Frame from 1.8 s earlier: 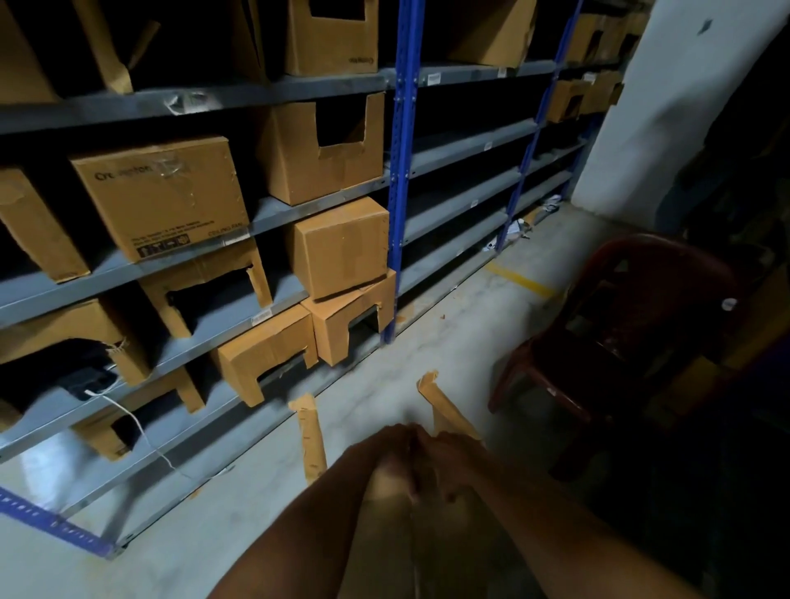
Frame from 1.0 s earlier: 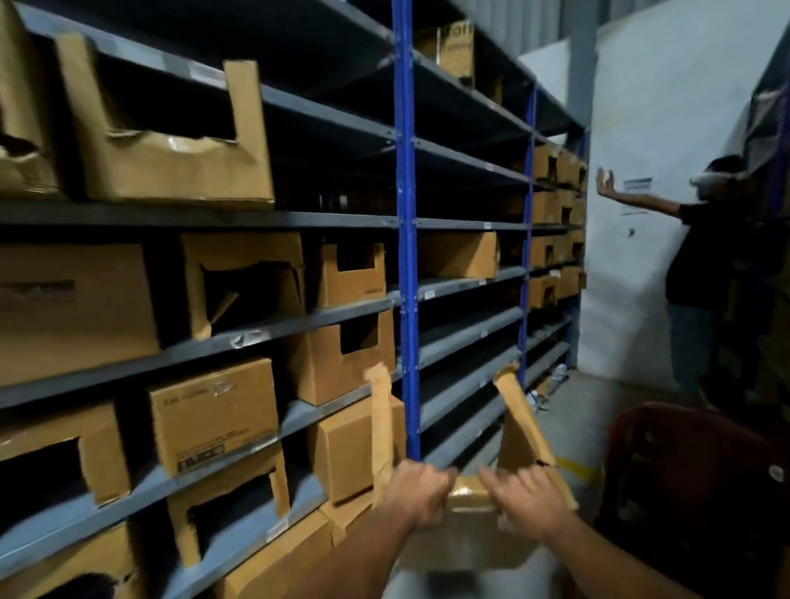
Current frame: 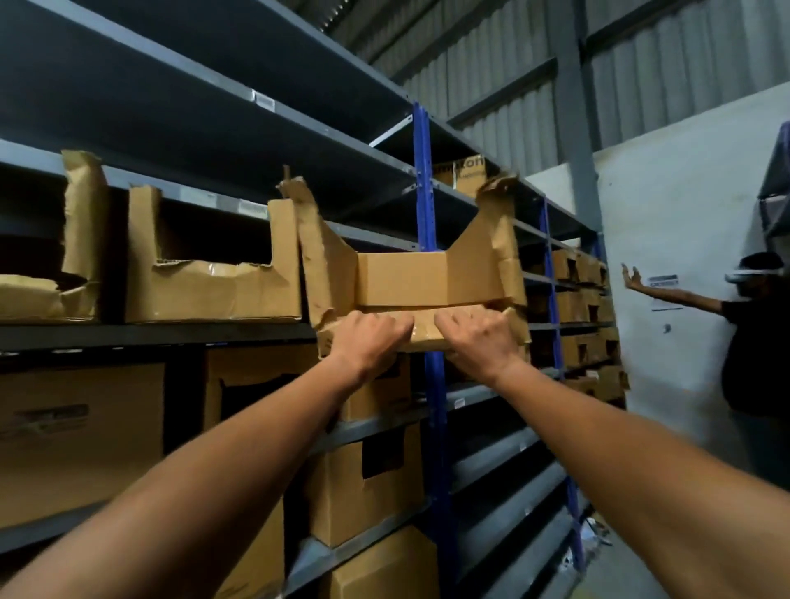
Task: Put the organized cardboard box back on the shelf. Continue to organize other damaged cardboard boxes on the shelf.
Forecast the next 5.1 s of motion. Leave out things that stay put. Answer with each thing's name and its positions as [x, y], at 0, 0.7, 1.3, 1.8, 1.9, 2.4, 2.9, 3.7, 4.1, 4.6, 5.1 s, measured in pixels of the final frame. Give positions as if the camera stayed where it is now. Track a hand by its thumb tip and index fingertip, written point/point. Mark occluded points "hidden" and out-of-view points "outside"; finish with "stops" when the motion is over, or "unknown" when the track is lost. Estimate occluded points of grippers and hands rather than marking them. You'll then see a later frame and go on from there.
stapled torn open-front cardboard box: [413, 278] [482, 249] [478, 279] [410, 280] [398, 278] [364, 282] stops
left hand: [398, 337]/[407, 318] [467, 294]/[474, 272] [483, 334]/[488, 309] [404, 330]/[402, 313] [388, 326]/[388, 312] [355, 324]/[356, 309] [355, 325]/[355, 309] [380, 392]/[384, 371] [383, 397]/[377, 374] [388, 400]/[378, 382] [389, 422]/[380, 401]
right hand: [457, 340]/[452, 321] [495, 303]/[500, 282] [505, 333]/[500, 310] [432, 329]/[430, 322] [420, 324]/[416, 317] [383, 325]/[377, 315] [373, 319]/[379, 311] [397, 378]/[385, 358] [397, 392]/[386, 375] [389, 403]/[386, 382] [394, 417]/[395, 401]

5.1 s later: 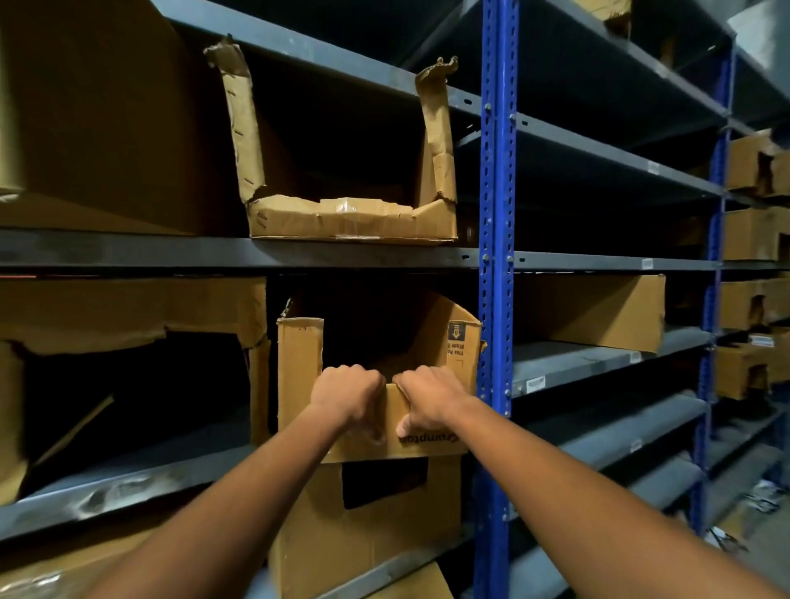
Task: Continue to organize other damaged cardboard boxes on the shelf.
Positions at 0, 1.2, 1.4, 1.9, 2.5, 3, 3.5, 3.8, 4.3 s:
notched Crompton cardboard box: [377, 377] outside outside hidden hidden hidden hidden outside outside
left hand: [382, 438]/[372, 392] outside unknown
right hand: [394, 428]/[402, 395] outside unknown

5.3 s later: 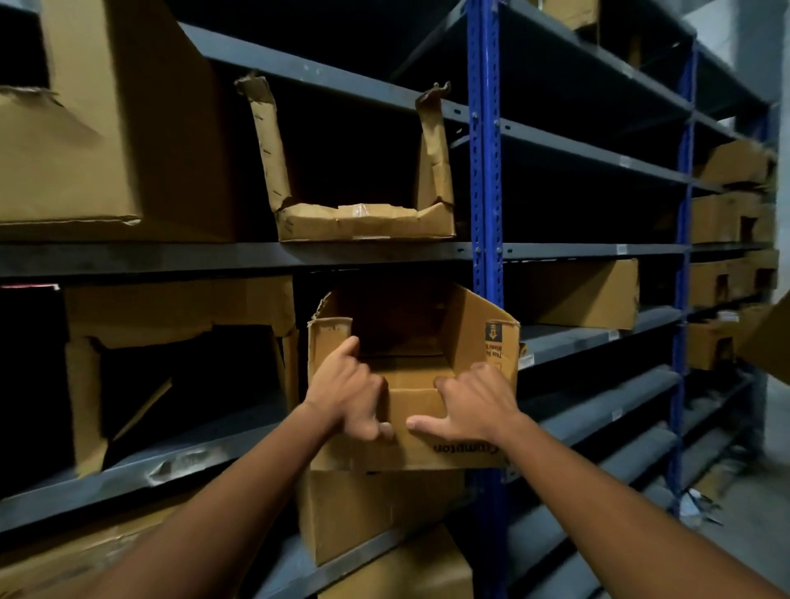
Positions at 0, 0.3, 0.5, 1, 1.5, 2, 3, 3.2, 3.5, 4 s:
notched Crompton cardboard box: [411, 380] [399, 360] stops
torn cardboard box with loose flap: [183, 364] [183, 364] [183, 364] [183, 364] [183, 364] [183, 364] [191, 361] [188, 371] [179, 387] [175, 428]
left hand: [401, 418]/[365, 398] [390, 388]/[364, 367] [386, 381]/[365, 360] [385, 369]/[374, 343] [332, 408]/[333, 339] [173, 391]/[189, 323] [165, 329]/[164, 271] [155, 332]/[157, 273] [135, 357]/[130, 289] [122, 432]/[118, 314]
right hand: [405, 421]/[447, 399] [389, 386]/[426, 370] [386, 378]/[423, 364] [395, 372]/[412, 339] [386, 412]/[361, 359] [233, 374]/[214, 315] [210, 320]/[198, 263] [210, 326]/[195, 265] [203, 344]/[199, 271] [215, 369]/[184, 291]

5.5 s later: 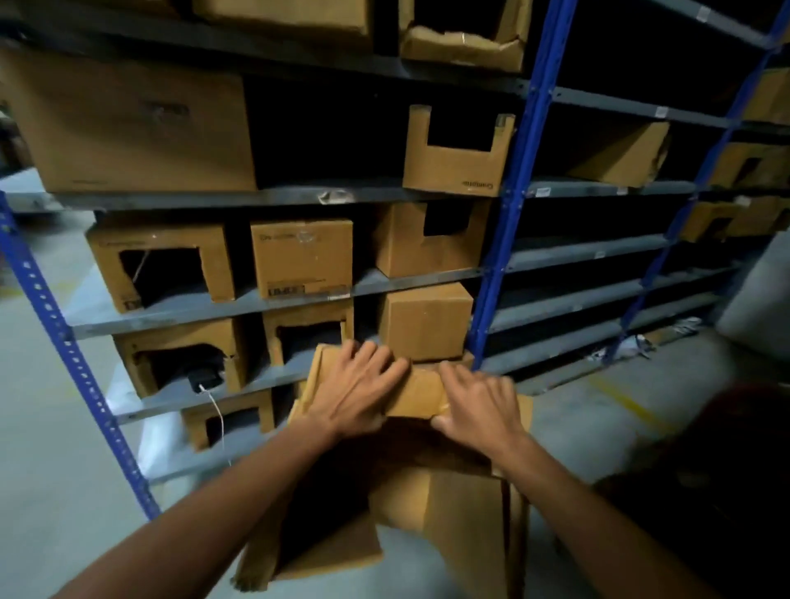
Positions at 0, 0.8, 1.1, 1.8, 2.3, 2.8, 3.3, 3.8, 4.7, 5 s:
torn cardboard box with loose flap: [395, 475] [340, 554] [339, 546] [368, 545] [370, 538] [387, 471] [377, 409] [376, 349] [399, 303] [403, 273]
left hand: [382, 414]/[397, 360] [399, 494]/[391, 497] [397, 505]/[393, 498] [378, 535]/[373, 520] [375, 544]/[385, 504] [363, 540]/[390, 468] [340, 475]/[379, 414] [360, 416]/[377, 351] [371, 365]/[404, 306] [354, 380]/[398, 287]
right hand: [432, 424]/[447, 373] [383, 513]/[403, 491] [377, 527]/[399, 493] [421, 583]/[380, 504] [415, 566]/[392, 485] [420, 533]/[407, 468] [406, 401]/[420, 359] [404, 332]/[428, 320] [477, 380]/[477, 298] [490, 385]/[510, 294]

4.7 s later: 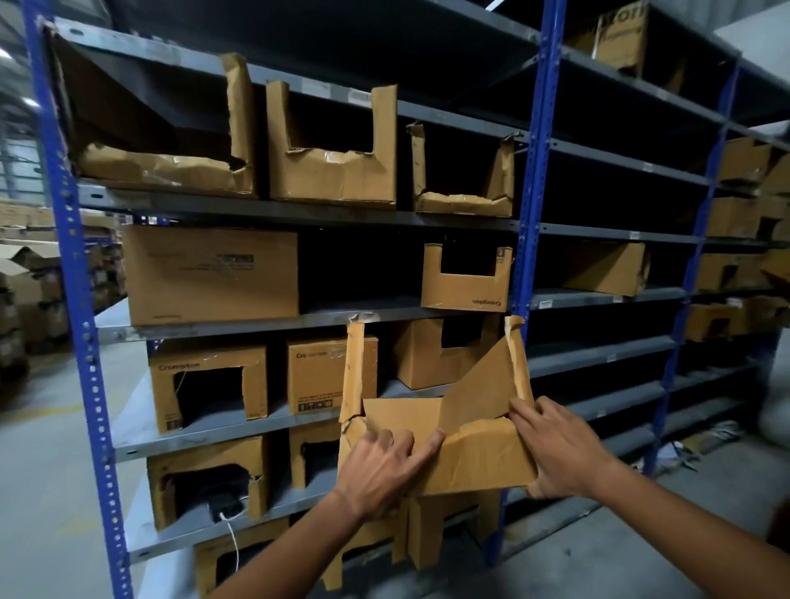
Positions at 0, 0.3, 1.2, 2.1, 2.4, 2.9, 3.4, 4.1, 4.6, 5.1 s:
torn cardboard box with loose flap: [438, 417] [441, 391] [409, 283] [375, 287] [371, 291] [367, 282] [368, 278] stops
left hand: [416, 479]/[445, 420] [402, 494]/[439, 403] [361, 357]/[401, 305] [348, 349]/[378, 303] [346, 347]/[371, 304] [344, 326]/[359, 294] [343, 316]/[353, 294] [336, 321]/[350, 291] [239, 302]/[250, 267] [210, 263]/[201, 222]
right hand: [517, 492]/[506, 410] [531, 497]/[535, 406] [498, 367]/[498, 314] [402, 363]/[412, 287] [415, 361]/[398, 308] [402, 333]/[387, 295] [394, 321]/[384, 289] [390, 318]/[377, 282] [284, 316]/[267, 291] [225, 259]/[231, 222]

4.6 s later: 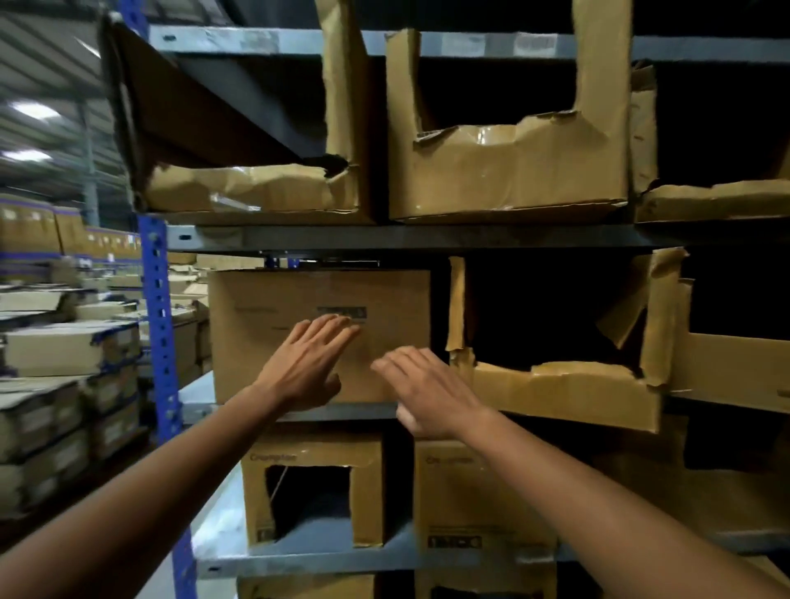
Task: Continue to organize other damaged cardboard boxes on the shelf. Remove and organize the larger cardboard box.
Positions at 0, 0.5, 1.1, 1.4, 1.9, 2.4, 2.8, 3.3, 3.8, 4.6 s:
large ceiling fan carton: [321, 336] [321, 336] [321, 336] [321, 336] [320, 336] [314, 338] [315, 341] [314, 344] [309, 345] [315, 352]
left hand: [337, 383]/[356, 326] [309, 317]/[301, 260] [313, 343]/[305, 260] [307, 331]/[293, 258] [301, 311]/[281, 255] [271, 301]/[246, 264] [265, 313]/[240, 267] [319, 427]/[310, 419] [274, 405]/[230, 420] [221, 419]/[177, 403]
right hand: [403, 413]/[379, 367] [326, 311]/[338, 258] [329, 335]/[336, 257] [334, 322]/[341, 259] [360, 311]/[397, 261] [366, 309]/[398, 266] [373, 314]/[410, 262] [383, 403]/[401, 425] [401, 389]/[461, 390] [403, 415]/[458, 371]

